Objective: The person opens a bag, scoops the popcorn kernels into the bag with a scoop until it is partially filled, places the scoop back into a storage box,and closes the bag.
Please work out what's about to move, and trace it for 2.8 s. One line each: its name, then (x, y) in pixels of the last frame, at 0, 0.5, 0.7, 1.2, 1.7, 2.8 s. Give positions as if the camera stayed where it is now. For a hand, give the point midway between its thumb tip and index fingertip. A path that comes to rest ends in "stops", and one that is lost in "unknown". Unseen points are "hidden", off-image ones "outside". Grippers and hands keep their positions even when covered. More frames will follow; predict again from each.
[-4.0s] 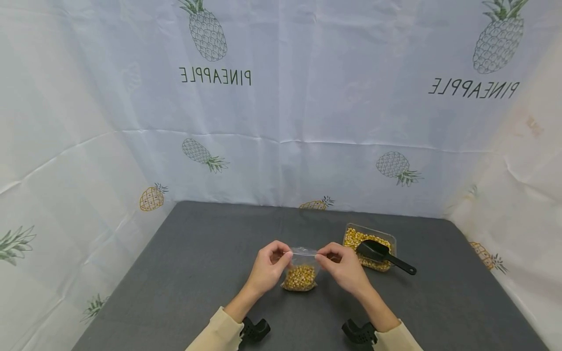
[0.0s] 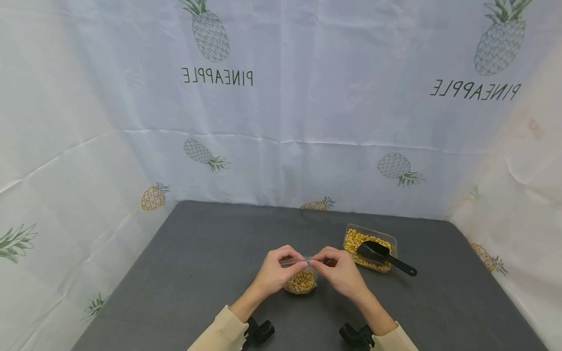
left hand: (305, 267) (305, 266) (302, 266) (290, 264) (287, 263) (289, 258)
right hand: (310, 265) (311, 266) (312, 265) (315, 264) (317, 264) (321, 261)

